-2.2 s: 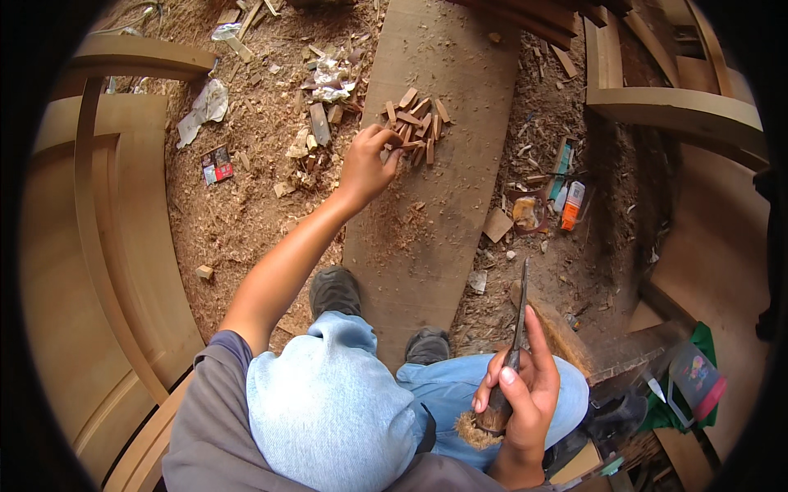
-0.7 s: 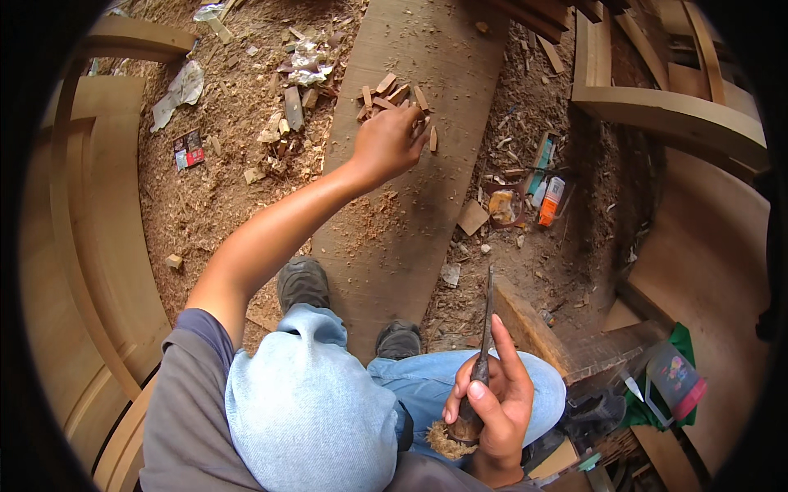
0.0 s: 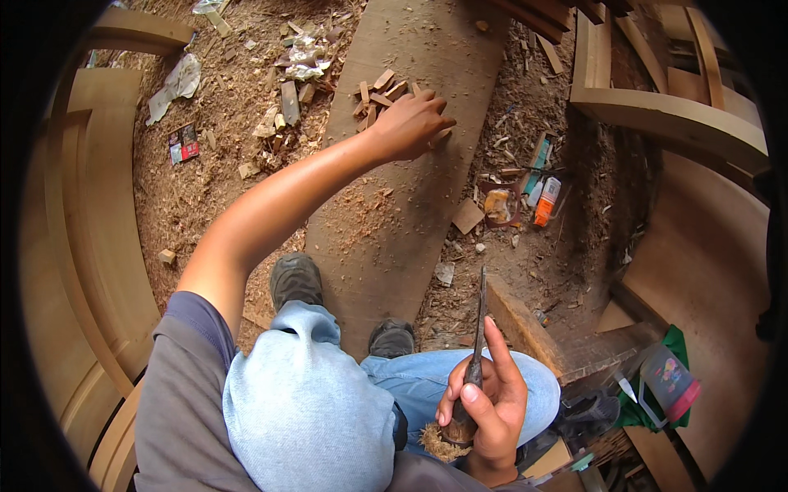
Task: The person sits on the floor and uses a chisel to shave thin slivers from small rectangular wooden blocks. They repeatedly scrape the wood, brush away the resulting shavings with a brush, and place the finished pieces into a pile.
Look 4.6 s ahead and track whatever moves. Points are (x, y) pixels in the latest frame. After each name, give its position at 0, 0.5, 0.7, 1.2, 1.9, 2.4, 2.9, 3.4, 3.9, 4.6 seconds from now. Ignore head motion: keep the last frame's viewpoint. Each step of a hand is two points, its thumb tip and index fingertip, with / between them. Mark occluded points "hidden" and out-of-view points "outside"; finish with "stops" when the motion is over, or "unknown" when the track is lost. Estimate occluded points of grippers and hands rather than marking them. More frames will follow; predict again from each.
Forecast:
chisel with frayed wooden handle: (473, 371) (475, 370) (475, 370) (475, 370) (475, 370) (475, 371) (473, 374) (480, 371) (459, 253) (345, 209)
small wooden peg: hidden hidden hidden hidden hidden hidden hidden (386, 155) (390, 150) (320, 176)
left hand: (434, 141)/(449, 124) (437, 137)/(436, 120) (430, 145)/(423, 122) (430, 150)/(425, 122) (434, 137)/(435, 117) (406, 139)/(409, 102) (399, 151)/(409, 118) (398, 173)/(406, 146) (398, 172)/(404, 165) (322, 182)/(325, 187)
right hand: (464, 387)/(486, 317) (465, 387)/(487, 318) (465, 387)/(486, 319) (465, 386)/(487, 317) (463, 386)/(483, 320) (464, 386)/(484, 320) (462, 388)/(487, 319) (470, 379)/(495, 316) (449, 274)/(444, 211) (336, 215)/(338, 187)

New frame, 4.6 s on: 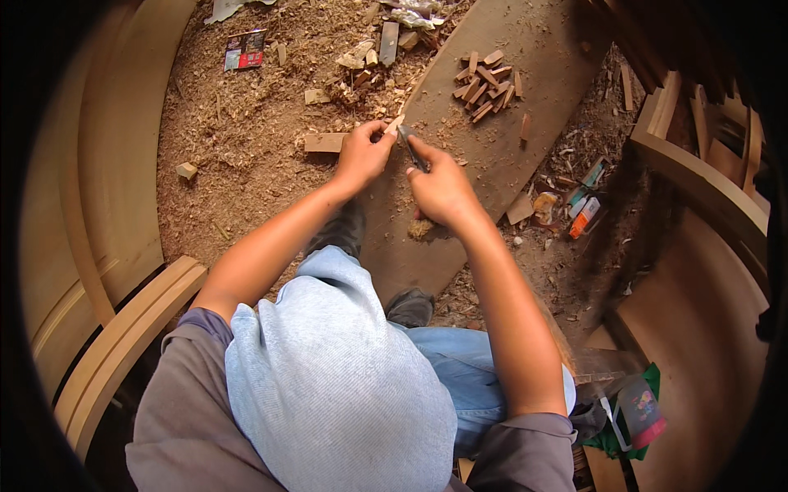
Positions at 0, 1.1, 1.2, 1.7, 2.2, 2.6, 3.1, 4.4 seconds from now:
chisel with frayed wooden handle: (420, 166) (413, 153) (416, 141) (411, 153) (412, 155) (457, 156) (483, 113) (448, 139)
small wooden peg: (393, 125) (396, 130) (395, 129) (393, 129) (390, 142) (401, 130) (405, 132) (405, 148)
left hand: (394, 132)/(393, 138) (398, 130)/(398, 134) (400, 140)/(398, 148) (395, 131)/(394, 142) (388, 147)/(389, 156) (401, 135)/(389, 138) (402, 140)/(393, 137) (402, 147)/(394, 142)
right hand: (413, 170)/(416, 142) (413, 158)/(412, 131) (412, 164)/(410, 136) (412, 160)/(412, 134) (406, 164)/(410, 140) (477, 139)/(437, 116) (462, 114)/(471, 116) (455, 119)/(453, 106)

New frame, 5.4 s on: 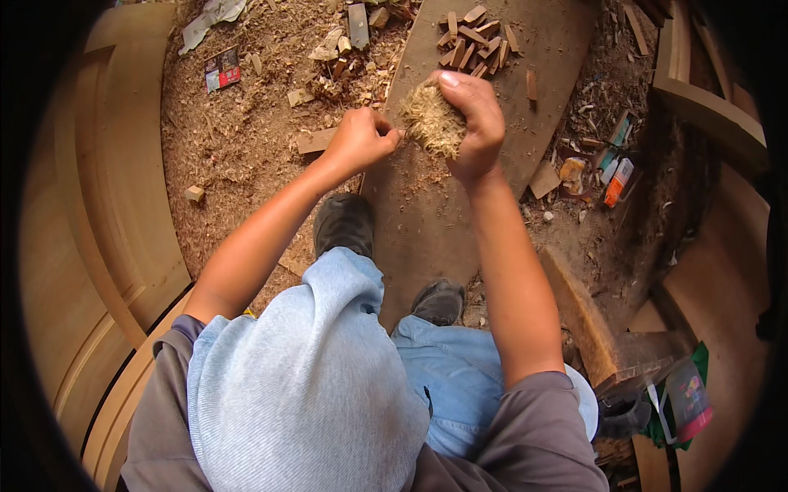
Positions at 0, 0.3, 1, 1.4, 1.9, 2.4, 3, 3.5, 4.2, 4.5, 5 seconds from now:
chisel with frayed wooden handle: (432, 117) (427, 121) (425, 118) (424, 122) (426, 119) (444, 117) (441, 116) (462, 109) (492, 147) (494, 164) (487, 102)
small wooden peg: (401, 132) hidden hidden hidden hidden (404, 132) (404, 131) (402, 129) (400, 55) (418, 56) (395, 16)
left hand: (397, 133)/(388, 132) (396, 131)/(392, 128) (390, 133)/(388, 128) (395, 134)/(388, 133) (393, 135)/(388, 133) (396, 134)/(386, 137) (394, 133)/(388, 132) (397, 129)/(386, 144) (392, 67)/(402, 66) (407, 66)/(417, 63) (392, 33)/(399, 27)
right hand: (440, 92)/(427, 80) (436, 88)/(418, 88) (438, 86)/(418, 93) (428, 98)/(424, 91) (429, 97)/(420, 87) (446, 93)/(430, 84) (442, 95)/(428, 91) (482, 75)/(459, 75) (501, 164)/(491, 143) (493, 168)/(480, 152) (471, 73)/(466, 11)

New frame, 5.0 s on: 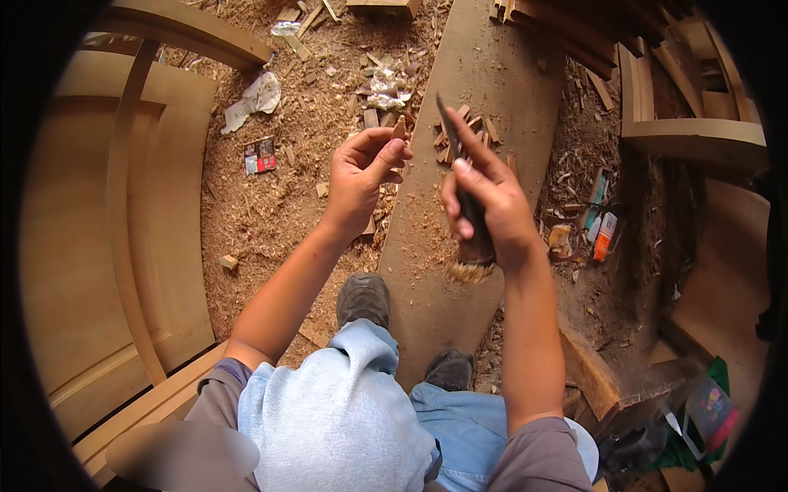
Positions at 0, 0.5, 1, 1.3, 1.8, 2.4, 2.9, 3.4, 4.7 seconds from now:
chisel with frayed wooden handle: (465, 191) (445, 199) (404, 188) (407, 188) (510, 191) (395, 199) (411, 203) (406, 195) (501, 192)
small wooden peg: (399, 129) (404, 139) (367, 127) (377, 124) (365, 162) (382, 137) (371, 126) (387, 126) (382, 173)
left hand: (397, 143)/(402, 137) (399, 156)/(402, 145) (362, 140)/(367, 134) (373, 134)/(378, 129) (363, 169)/(366, 167) (380, 150)/(380, 145) (358, 131)/(376, 136) (377, 131)/(386, 140) (378, 172)/(383, 194)
right hand: (451, 171)/(447, 121) (466, 148)/(465, 123) (397, 185)/(391, 147) (402, 189)/(398, 154) (531, 156)/(522, 137) (407, 176)/(409, 151) (414, 184)/(415, 153) (401, 188)/(400, 156) (521, 161)/(528, 147)

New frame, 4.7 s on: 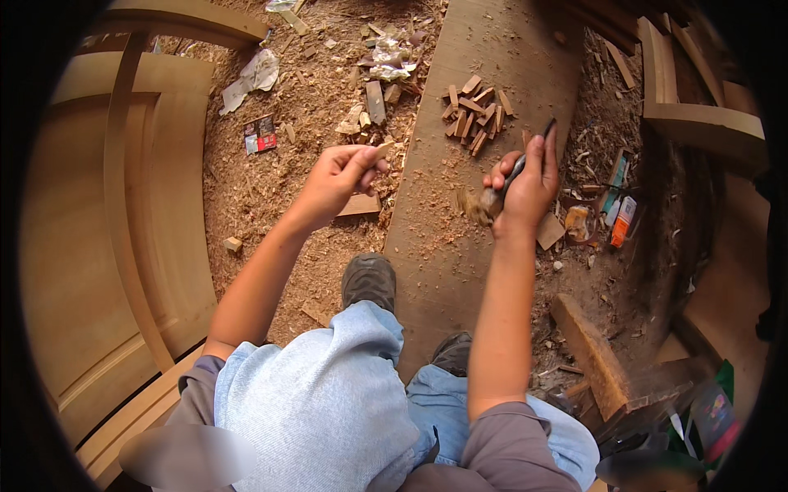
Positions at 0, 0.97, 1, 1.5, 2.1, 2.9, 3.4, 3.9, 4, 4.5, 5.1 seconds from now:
chisel with frayed wooden handle: (515, 170) (516, 161) (515, 167) (412, 177) (439, 194) (546, 184) (417, 186) (499, 187) (472, 195) (422, 185) (453, 190)
small wooden peg: (384, 149) (369, 163) (364, 153) (395, 110) (389, 135) (378, 171) (393, 117) (397, 161) (389, 145) (401, 120) (403, 125)
left hand: (379, 148)/(386, 171) (363, 159)/(367, 179) (360, 153)/(365, 176) (384, 105)/(394, 132) (383, 136)/(382, 160) (378, 167)/(375, 186) (389, 117)/(387, 143) (393, 162)/(389, 175) (386, 149)/(382, 167) (397, 124)/(393, 140) (393, 125)/(393, 153)
right hand: (537, 138)/(545, 122) (542, 123)/(546, 103) (530, 126)/(533, 104) (408, 168)/(408, 136) (441, 163)/(440, 138) (568, 157)/(572, 152) (414, 168)/(412, 139) (512, 150)/(519, 133) (484, 158)/(489, 136) (419, 170)/(415, 143) (456, 160)/(460, 131)

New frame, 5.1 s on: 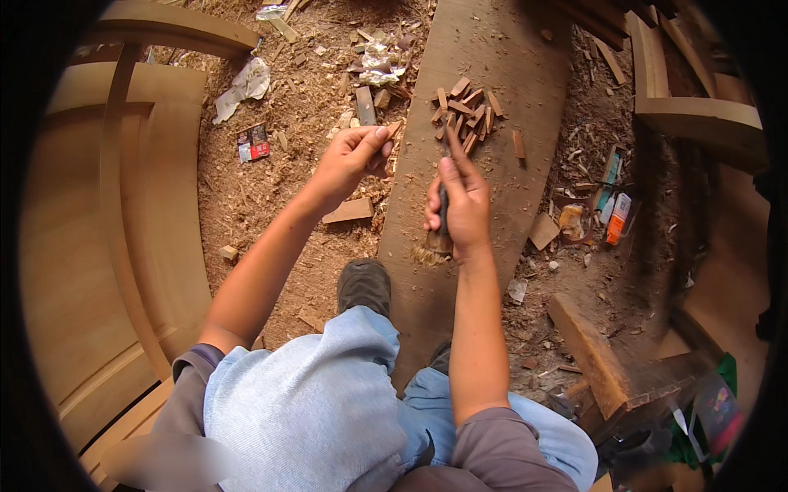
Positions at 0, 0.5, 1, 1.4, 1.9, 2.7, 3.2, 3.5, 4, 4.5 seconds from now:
chisel with frayed wooden handle: (443, 193) (406, 181) (517, 181) (410, 179) (524, 179) (520, 133) (573, 238) (529, 251) stops
small wooden peg: (392, 129) (388, 120) (373, 146) (388, 108) (373, 141) (417, 131) (493, 153) (503, 141) stops
left hand: (382, 129)/(383, 158) (387, 128)/(379, 136) (369, 153)/(363, 159) (386, 119)/(385, 128) (377, 149)/(373, 154) (420, 142)/(420, 140) (493, 159)/(488, 149) (509, 149)/(505, 134) (520, 158)/(517, 135) (500, 157)/(494, 131)
right hand: (446, 163)/(450, 133) (403, 178)/(402, 148) (535, 149)/(539, 126) (407, 166)/(405, 134) (540, 147)/(546, 130) (508, 114)/(523, 76) (567, 252)/(562, 207) (530, 266)/(527, 226) (533, 268)/(527, 227) (525, 270)/(523, 227)

